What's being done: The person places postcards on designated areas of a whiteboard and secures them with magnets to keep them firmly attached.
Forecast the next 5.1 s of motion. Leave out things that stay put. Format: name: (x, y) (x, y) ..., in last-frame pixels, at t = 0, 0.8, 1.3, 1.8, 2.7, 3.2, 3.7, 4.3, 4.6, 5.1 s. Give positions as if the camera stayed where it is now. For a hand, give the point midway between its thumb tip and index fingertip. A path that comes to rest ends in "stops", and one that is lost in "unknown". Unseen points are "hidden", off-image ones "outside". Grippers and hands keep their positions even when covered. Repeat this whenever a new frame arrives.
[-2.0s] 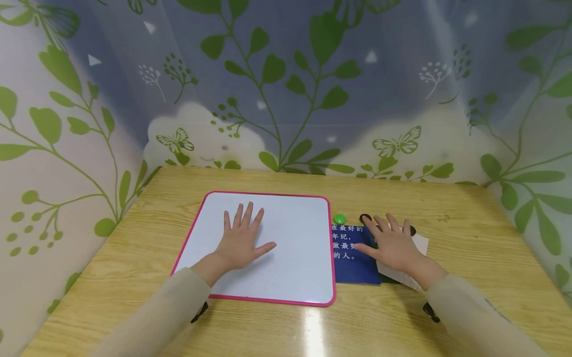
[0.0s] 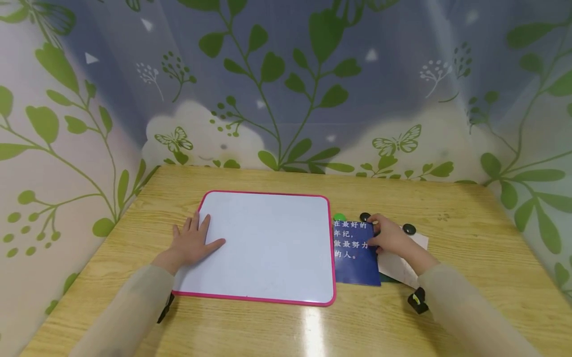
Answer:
blue postcard: (356, 253) (359, 250) (333, 246) (308, 244) stops
right hand: (362, 229) (369, 226) (346, 221) (324, 220) (327, 213) (332, 212) (335, 211) (339, 213) stops

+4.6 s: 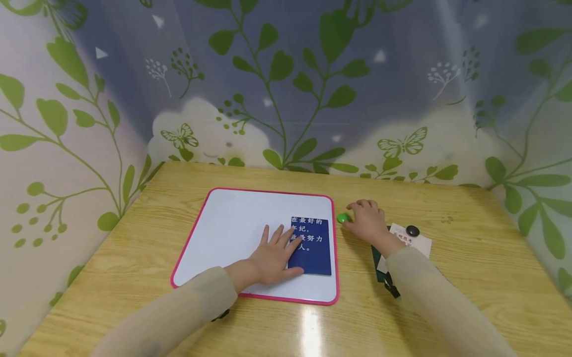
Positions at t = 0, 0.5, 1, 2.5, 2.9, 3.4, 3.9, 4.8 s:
green round magnet: (343, 217) (343, 218) (341, 215) (315, 216) stops
right hand: (343, 214) (342, 216) (338, 214) (313, 216) (314, 217) (332, 219) (363, 222) (413, 245)

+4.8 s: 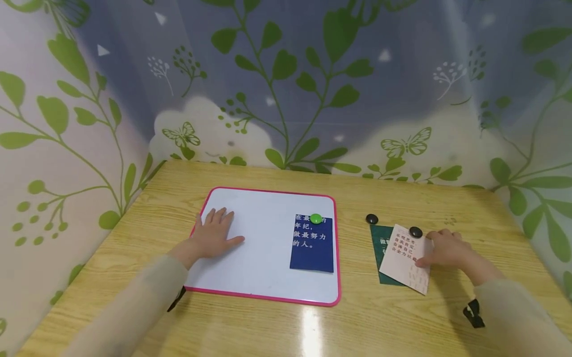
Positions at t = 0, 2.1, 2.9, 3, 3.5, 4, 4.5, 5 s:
pale pink postcard: (407, 258) (412, 256) (379, 246) (371, 243) (323, 232) (284, 232) (274, 233) (272, 235)
right hand: (415, 247) (424, 229) (390, 218) (382, 217) (340, 207) (305, 207) (292, 205) (310, 197)

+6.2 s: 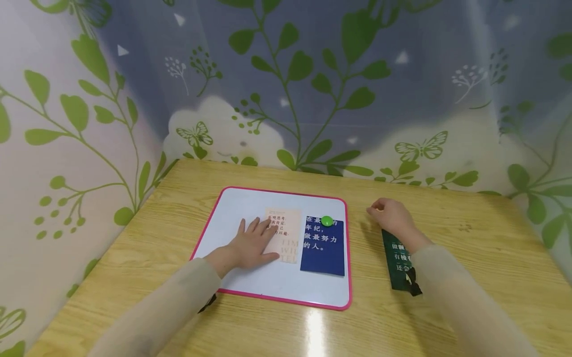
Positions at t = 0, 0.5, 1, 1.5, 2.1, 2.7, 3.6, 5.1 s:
black round magnet: (397, 228) (397, 228) (397, 228) (397, 227) (392, 222) (366, 213) (312, 206) (287, 215)
right hand: (366, 208) (381, 212) (393, 225) (393, 227) (387, 221) (362, 213) (311, 207) (293, 213)

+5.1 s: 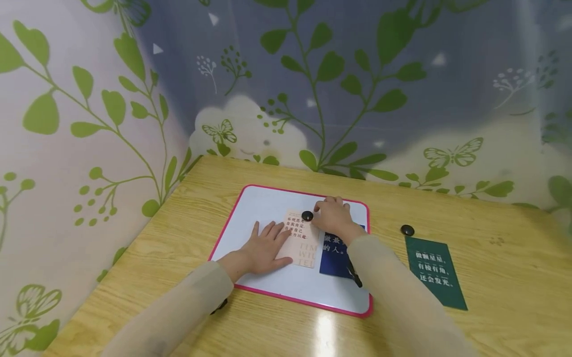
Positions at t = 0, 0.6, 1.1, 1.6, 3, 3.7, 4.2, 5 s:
dark green postcard: (434, 272) (434, 272) (434, 272) (434, 272) (438, 276) (410, 255) (398, 251) (379, 246)
pink-framed whiteboard: (295, 247) (295, 247) (295, 247) (295, 247) (295, 247) (295, 247) (299, 249) (305, 252)
right hand: (313, 215) (365, 219) (405, 235) (426, 253) (440, 247) (415, 228) (405, 224) (390, 220)

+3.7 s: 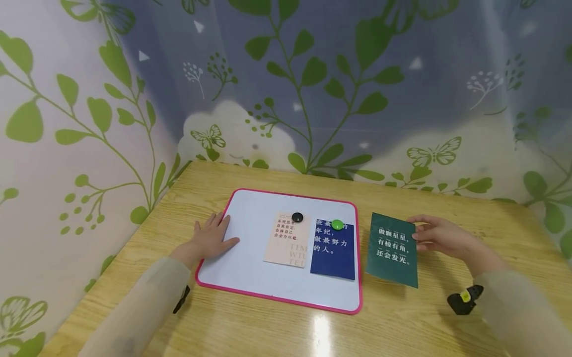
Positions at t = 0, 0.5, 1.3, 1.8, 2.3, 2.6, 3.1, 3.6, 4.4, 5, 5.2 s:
dark green postcard: (393, 250) (383, 246) (365, 243) (346, 235) (297, 229) (279, 231) (270, 235) (266, 237) stops
pink-framed whiteboard: (285, 248) (289, 250) (296, 254) (306, 258) stops
right hand: (401, 226) (391, 222) (377, 219) (361, 212) (317, 206) (300, 208) (288, 212) (287, 212) (319, 204) (349, 208) (365, 210)

